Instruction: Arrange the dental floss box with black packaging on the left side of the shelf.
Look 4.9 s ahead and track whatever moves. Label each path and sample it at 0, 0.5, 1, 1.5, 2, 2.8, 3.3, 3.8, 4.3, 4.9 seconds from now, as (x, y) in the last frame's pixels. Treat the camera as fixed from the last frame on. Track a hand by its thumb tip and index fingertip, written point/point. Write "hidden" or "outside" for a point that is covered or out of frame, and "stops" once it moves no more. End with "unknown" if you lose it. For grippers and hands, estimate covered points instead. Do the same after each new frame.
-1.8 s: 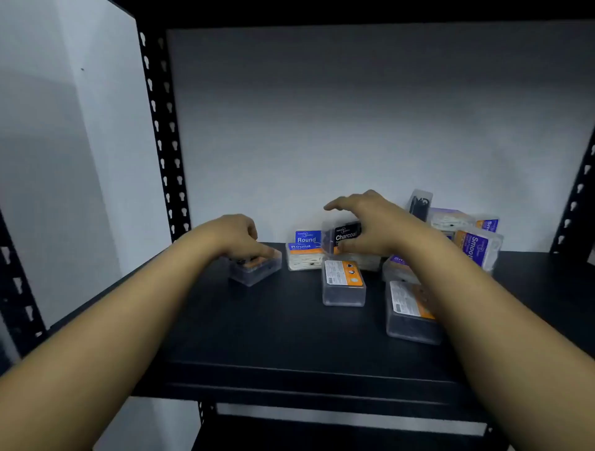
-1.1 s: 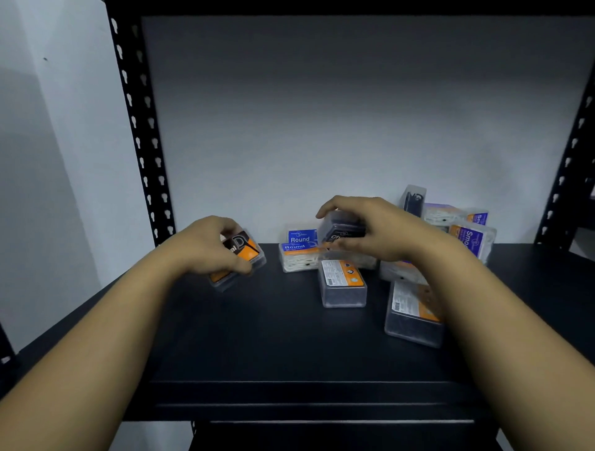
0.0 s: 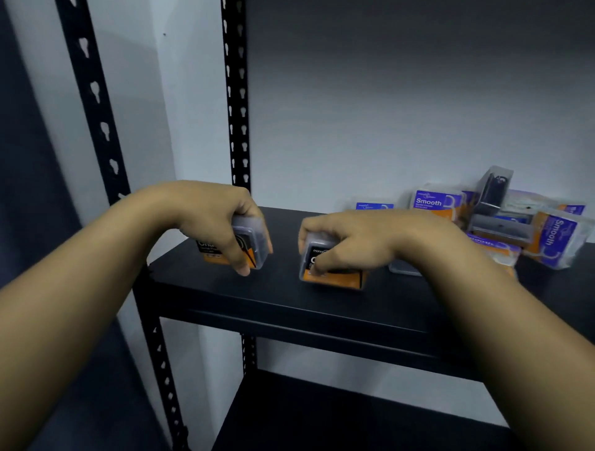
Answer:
black Charcoal floss box: (232, 242) (205, 253) (205, 252) (202, 249) stops
black Charcoal floss box: (333, 263) (300, 264) (272, 260) (259, 260) (260, 259) (271, 260) stops
black Charcoal floss box: (405, 267) (405, 267) (405, 267) (405, 267) (405, 267) (405, 267) (405, 267) (410, 259) (393, 245) (395, 247)
black Charcoal floss box: (491, 287) (491, 287) (491, 287) (491, 287) (491, 287) (491, 287) (497, 288) (490, 286) (481, 286) (473, 267)
left hand: (250, 273)/(267, 259) (213, 283)/(235, 269) (206, 267)/(227, 246) (206, 266)/(224, 244) (208, 267)/(225, 247) (422, 234)/(408, 221) (446, 245)/(418, 229) (442, 249)/(417, 237) (402, 219)/(396, 229) (429, 225)/(409, 233)
right hand: (310, 268)/(306, 254) (274, 274)/(273, 256) (246, 271)/(255, 251) (232, 268)/(254, 251) (230, 269)/(251, 251) (434, 241)/(447, 229) (519, 290)/(479, 269) (529, 310)/(477, 265) (495, 274)/(471, 264) (484, 238)/(462, 244)

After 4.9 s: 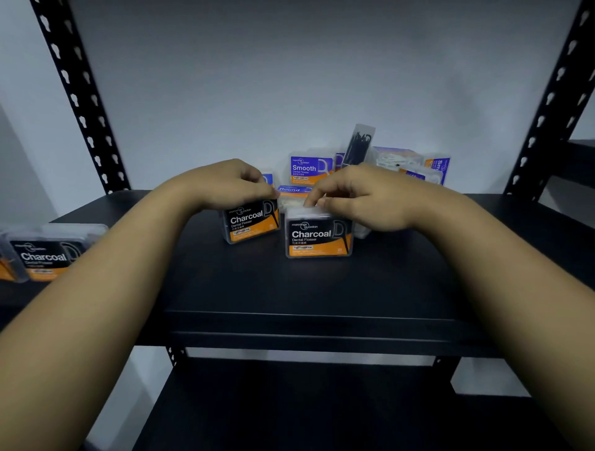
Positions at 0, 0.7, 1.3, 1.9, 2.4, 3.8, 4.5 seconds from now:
black Charcoal floss box: (251, 220) (247, 221) (205, 211) (48, 193) (1, 165) outside outside
black Charcoal floss box: (318, 232) (318, 235) (308, 212) (216, 209) (159, 230) (156, 252) (154, 252)
left hand: (280, 194)/(268, 204) (256, 253)/(265, 227) (219, 237)/(248, 219) (80, 226)/(124, 201) (26, 194)/(56, 170) outside/(29, 235) (3, 262)/(50, 234)
right hand: (317, 202)/(304, 211) (297, 270)/(295, 231) (285, 244)/(268, 219) (184, 244)/(171, 218) (116, 267)/(125, 234) (96, 277)/(111, 239) (83, 274)/(105, 241)

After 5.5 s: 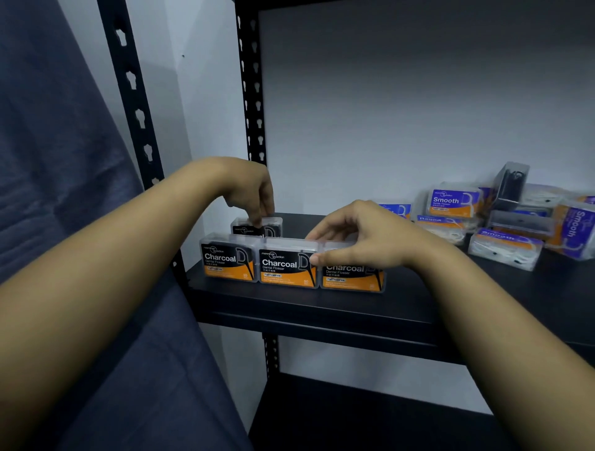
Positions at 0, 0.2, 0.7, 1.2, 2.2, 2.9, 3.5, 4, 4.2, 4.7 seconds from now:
black Charcoal floss box: (510, 185) (510, 185) (510, 185) (514, 185) (520, 185) (509, 178) (494, 186) (520, 229) (528, 228) (512, 230)
black Charcoal floss box: (520, 223) (520, 223) (520, 223) (520, 223) (520, 223) (520, 225) (539, 213) outside outside outside
left hand: (259, 226)/(270, 216) (255, 226)/(268, 217) (261, 222)/(276, 211) (383, 206)/(383, 205) (541, 180)/(514, 174) (529, 170)/(502, 172) (509, 174)/(507, 165) (491, 224)/(517, 215) (526, 218)/(527, 210) (554, 216)/(495, 224)
right hand: (311, 260)/(306, 243) (309, 258)/(305, 242) (318, 229)/(315, 228) (447, 220)/(447, 214) (572, 210)/(564, 197) (550, 243)/(541, 211) (567, 209)/(559, 195) outside outside outside/(590, 223)

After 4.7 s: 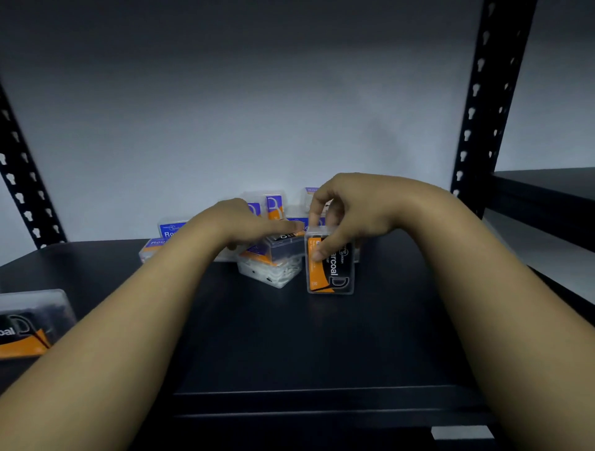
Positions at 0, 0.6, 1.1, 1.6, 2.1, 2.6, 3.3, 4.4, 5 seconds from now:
black Charcoal floss box: (278, 242) (281, 247) (262, 239) (262, 246) (259, 240) (171, 223) outside outside outside
black Charcoal floss box: (330, 261) (346, 270) (350, 272) (352, 273) (353, 267) (328, 236) (133, 207) (49, 272) (55, 278)
left hand: (300, 225)/(256, 238) (314, 222)/(264, 235) (269, 263)/(280, 222) (264, 283)/(290, 249) (276, 263)/(294, 243) (200, 246)/(226, 225) outside/(45, 213) outside/(35, 287) outside
right hand: (312, 260)/(311, 233) (322, 282)/(321, 251) (332, 286)/(315, 262) (334, 292)/(311, 272) (333, 295)/(314, 275) (298, 266)/(287, 245) (106, 239)/(102, 220) (36, 299)/(45, 283) (32, 298)/(50, 280)

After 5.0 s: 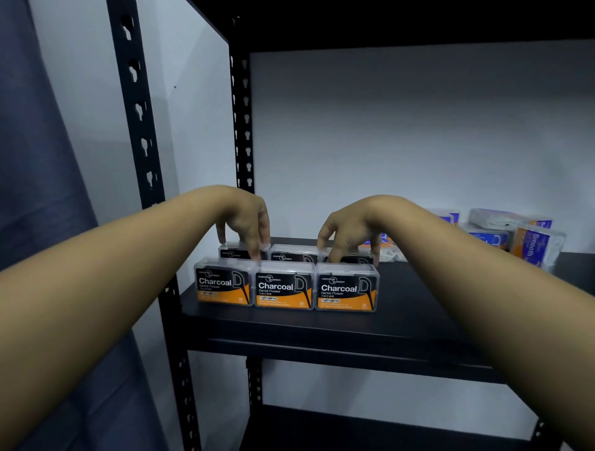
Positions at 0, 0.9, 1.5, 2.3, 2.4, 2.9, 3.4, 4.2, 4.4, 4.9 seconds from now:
black Charcoal floss box: (224, 282) (224, 282) (224, 282) (228, 290) (228, 291) (216, 296) (213, 299) (214, 299) (215, 298) (220, 297)
black Charcoal floss box: (284, 286) (284, 286) (284, 286) (284, 287) (284, 288) (276, 294) (273, 297) stops
black Charcoal floss box: (347, 288) (347, 288) (347, 288) (345, 295) (344, 298) (339, 303) (336, 307) stops
black Charcoal floss box: (296, 255) (296, 255) (290, 256) (285, 260) (284, 262) (276, 264) stops
left hand: (253, 264)/(261, 250) (285, 230)/(284, 220) (283, 248)/(281, 256) (283, 240)/(278, 259) (283, 244)/(269, 267) (268, 247)/(255, 268) (268, 248)/(257, 270) (266, 235)/(252, 268) (267, 233)/(254, 261) (264, 240)/(246, 264)
right hand: (335, 270)/(327, 259) (309, 243)/(318, 239) (300, 252)/(305, 259) (290, 247)/(306, 266) (287, 248)/(310, 270) (286, 251)/(301, 267) (290, 252)/(311, 274) (291, 253)/(308, 270) (291, 253)/(305, 270) (290, 252)/(302, 269)

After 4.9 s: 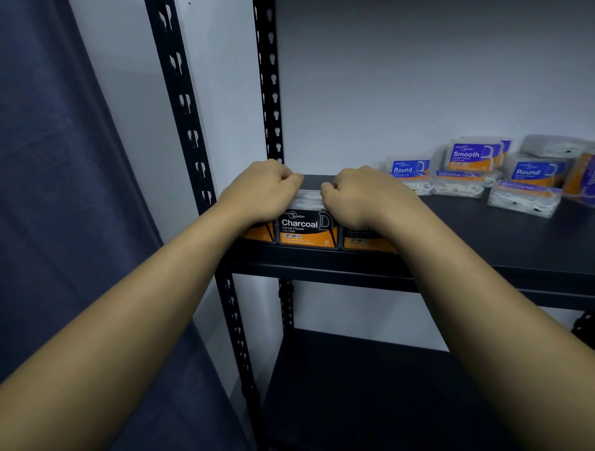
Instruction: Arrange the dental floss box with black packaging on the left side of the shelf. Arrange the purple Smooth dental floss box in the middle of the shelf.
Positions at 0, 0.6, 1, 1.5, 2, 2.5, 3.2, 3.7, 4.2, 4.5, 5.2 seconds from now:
black Charcoal floss box: (256, 230) (253, 231) (246, 226) (241, 239) stops
black Charcoal floss box: (369, 236) (369, 235) (375, 231) (394, 225) stops
purple Smooth floss box: (524, 198) (524, 198) (524, 198) (524, 198) (524, 198) (523, 199) (543, 196) (549, 195) stops
blue Round floss box: (458, 183) (458, 183) (458, 183) (458, 183) (458, 183) (469, 183) (469, 192) (496, 188) (498, 191) (495, 192) (496, 184)
left hand: (299, 170)/(281, 196) (300, 177)/(283, 201) (307, 175)/(300, 194) (406, 167)/(384, 171) (516, 166)/(486, 169) (485, 174)/(468, 179) (496, 188)/(472, 176) (513, 208)/(504, 169) (509, 202)/(511, 172) (496, 200)/(508, 174) (518, 157)/(509, 127)
right hand: (326, 181)/(337, 199) (323, 181)/(331, 200) (317, 178)/(332, 191) (443, 158)/(457, 160) (536, 168)/(549, 167) (525, 197)/(540, 187) (564, 219)/(538, 172) (566, 216)/(537, 171) (563, 206)/(539, 175) (557, 194)/(539, 168) (561, 190)/(529, 169)

